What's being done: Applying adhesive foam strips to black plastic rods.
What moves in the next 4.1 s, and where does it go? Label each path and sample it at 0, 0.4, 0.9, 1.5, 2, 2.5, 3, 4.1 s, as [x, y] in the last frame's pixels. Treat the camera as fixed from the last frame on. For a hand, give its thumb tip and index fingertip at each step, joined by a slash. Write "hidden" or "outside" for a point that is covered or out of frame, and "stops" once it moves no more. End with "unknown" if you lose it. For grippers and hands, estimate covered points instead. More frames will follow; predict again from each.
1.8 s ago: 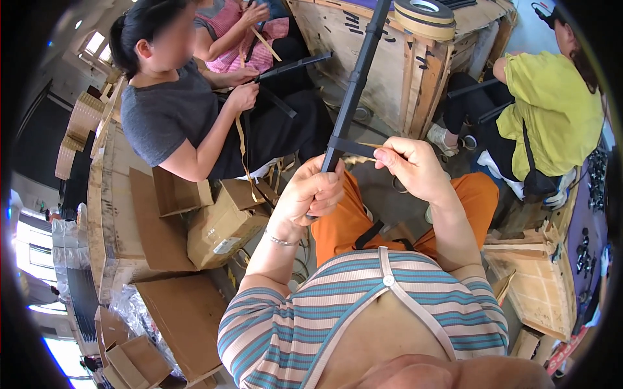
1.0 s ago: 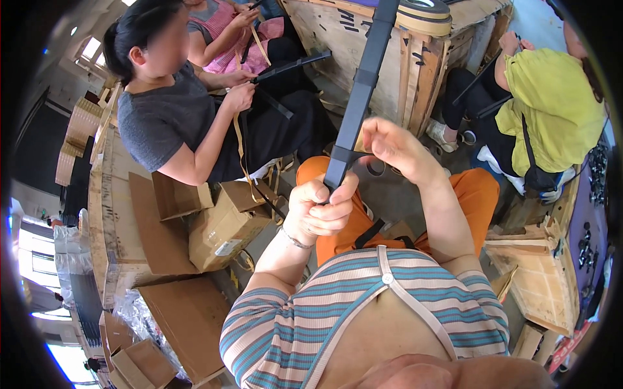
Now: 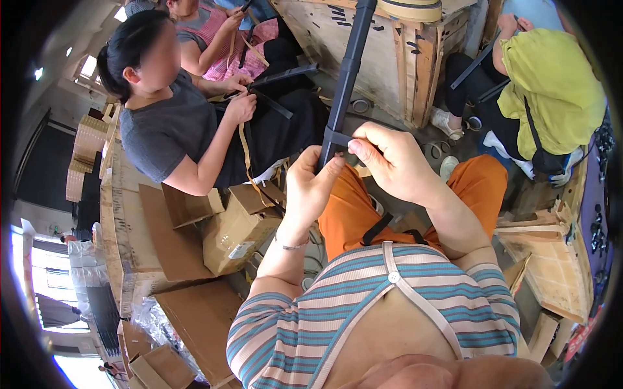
black plastic rod: [347, 78] [340, 87] [347, 90] [356, 90] [346, 92] [375, 79] [397, 40] outside
black foam strip with yellow backing: [354, 146] [349, 154] [355, 156] [365, 172] [357, 158] [384, 168] [396, 150] [403, 124]
left hand: [340, 158]/[331, 160] [318, 167]/[337, 177] [320, 162]/[344, 183] [322, 162]/[338, 191] [329, 158]/[332, 185] [345, 156]/[343, 191] [369, 112]/[371, 141] outside
right hand: [354, 143]/[359, 146] [351, 156]/[354, 161] [354, 157]/[356, 163] [360, 160]/[357, 167] [356, 148]/[354, 157] [372, 134]/[355, 138] [375, 136]/[366, 123] [407, 127]/[404, 126]

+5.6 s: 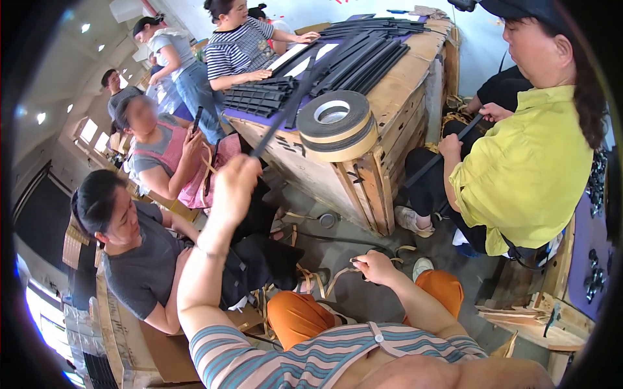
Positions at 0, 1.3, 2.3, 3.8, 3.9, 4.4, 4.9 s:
black plastic rod: [284, 112] [244, 288] [219, 300] [233, 307] [241, 304] [266, 323] [263, 328]
black foam strip with yellow backing: [352, 267] [347, 288] [282, 340] [266, 339] [269, 341] [281, 334] [272, 336]
left hand: [254, 162]/[255, 173] [266, 317]/[278, 318] [260, 331]/[256, 328] [256, 327]/[259, 329] [263, 331]/[268, 334] [261, 338]/[283, 337] [256, 348]/[279, 336]
right hand: [356, 264]/[355, 261] [348, 279]/[349, 284] [288, 346]/[290, 350] [274, 348]/[272, 348] [275, 350]/[270, 350] [284, 323]/[287, 326] [264, 322]/[275, 319]

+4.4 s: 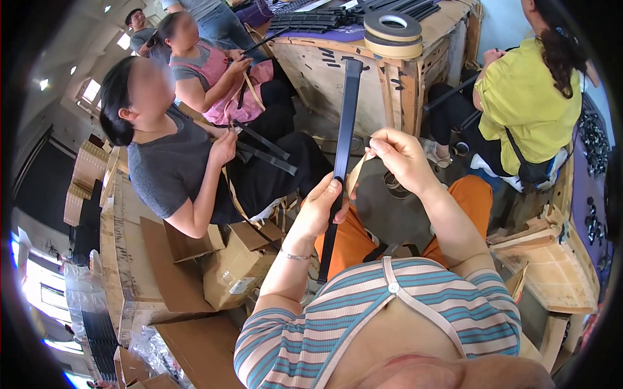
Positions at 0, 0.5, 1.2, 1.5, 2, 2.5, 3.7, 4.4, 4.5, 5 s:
black plastic rod: [342, 160] [336, 170] [333, 172] [332, 173] [332, 174] [333, 179] [316, 180] [314, 184] stops
black foam strip with yellow backing: [364, 160] [352, 168] [350, 170] [349, 170] [346, 166] [351, 150] [350, 161] [352, 168] stops
left hand: [335, 178]/[353, 182] [327, 191]/[345, 187] [325, 193]/[343, 197] [325, 195]/[342, 198] [328, 195]/[344, 199] [340, 205]/[321, 201] [303, 217]/[323, 217] [310, 219]/[323, 214] [303, 216]/[319, 216] [298, 214]/[320, 222]
right hand: [373, 141]/[371, 152] [350, 144]/[356, 149] [347, 147]/[353, 156] [345, 147]/[352, 157] [336, 146]/[338, 150] [340, 149]/[346, 151] [352, 161]/[365, 167] [360, 169]/[374, 175] [362, 170]/[377, 177] [365, 169]/[381, 175]

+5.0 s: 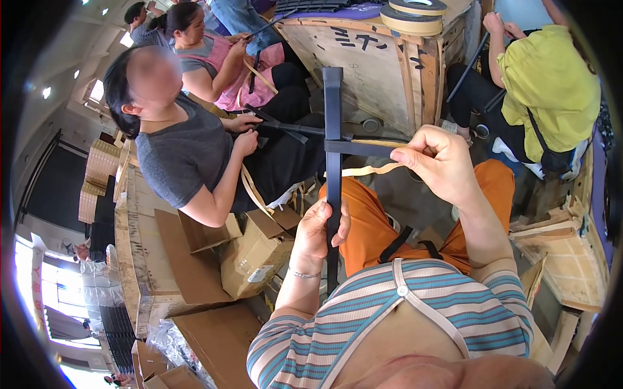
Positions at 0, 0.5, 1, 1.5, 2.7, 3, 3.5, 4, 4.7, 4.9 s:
black plastic rod: [334, 173] [337, 178] [343, 180] [411, 248] [393, 173] [390, 154] [392, 166] [390, 173] [385, 176] [381, 174]
black foam strip with yellow backing: [384, 153] [376, 155] [370, 157] [337, 171] [386, 151] [411, 174] [409, 212] [421, 179] [395, 192] [391, 189]
left hand: [321, 204]/[344, 211] [321, 208]/[341, 229] [329, 209]/[348, 225] [361, 256]/[355, 270] [366, 204]/[382, 231] [387, 187]/[398, 194] [406, 192]/[403, 201] [383, 195]/[399, 205] [378, 198]/[394, 204] [375, 196]/[391, 204]
right hand: [395, 154]/[411, 161] [387, 154]/[401, 157] [364, 159]/[365, 158] [355, 160]/[344, 162] [403, 156]/[391, 146] [418, 182]/[416, 183] [416, 222]/[419, 222] [427, 173]/[423, 178] [399, 186]/[400, 190] [394, 185]/[395, 190]

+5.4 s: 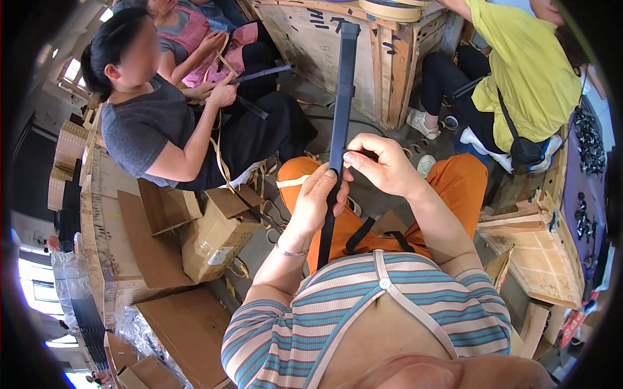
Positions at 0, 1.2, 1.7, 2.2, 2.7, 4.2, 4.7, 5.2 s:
black plastic rod: hidden [374, 134] [368, 147] [338, 134] [324, 135] [310, 143] [320, 145] [318, 138]
black foam strip with yellow backing: [348, 161] [351, 153] [343, 163] [360, 148] [363, 149] [360, 156] [345, 154] [331, 158]
right hand: [348, 157]/[350, 162] [375, 145]/[371, 145] [370, 148]/[375, 152] [369, 148]/[375, 148] [376, 150]/[382, 153] [382, 159]/[392, 164] [355, 164]/[351, 151] [337, 160]/[330, 158]

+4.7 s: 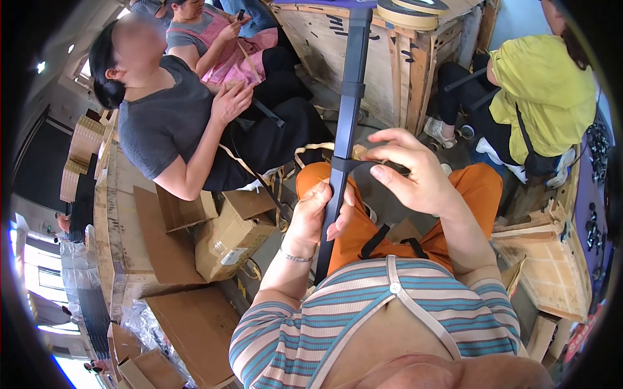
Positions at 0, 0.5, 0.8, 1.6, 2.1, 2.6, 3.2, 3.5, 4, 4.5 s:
black plastic rod: [343, 151] [341, 144] [381, 168] [358, 156] [350, 140] [323, 135] [342, 142] [355, 159] [348, 151] [349, 150]
black foam strip with yellow backing: [366, 159] [353, 163] [330, 174] [350, 147] [373, 138] [349, 165] [363, 171] [368, 175] [360, 172] [358, 171]
left hand: [319, 182]/[349, 201] [322, 178]/[351, 192] [346, 192]/[358, 225] [343, 175]/[342, 207] [351, 184]/[351, 188] [351, 166]/[342, 168] [354, 179]/[356, 178] [356, 204]/[369, 204] [347, 196]/[363, 197] [347, 194]/[363, 194]
right hand: [376, 170]/[372, 158] [358, 166]/[352, 164] [349, 161]/[341, 164] [360, 165]/[350, 165] [382, 156]/[371, 158] [373, 184]/[371, 190] [374, 168]/[371, 177] [372, 175]/[372, 180] [363, 171]/[367, 174] [359, 171]/[364, 173]

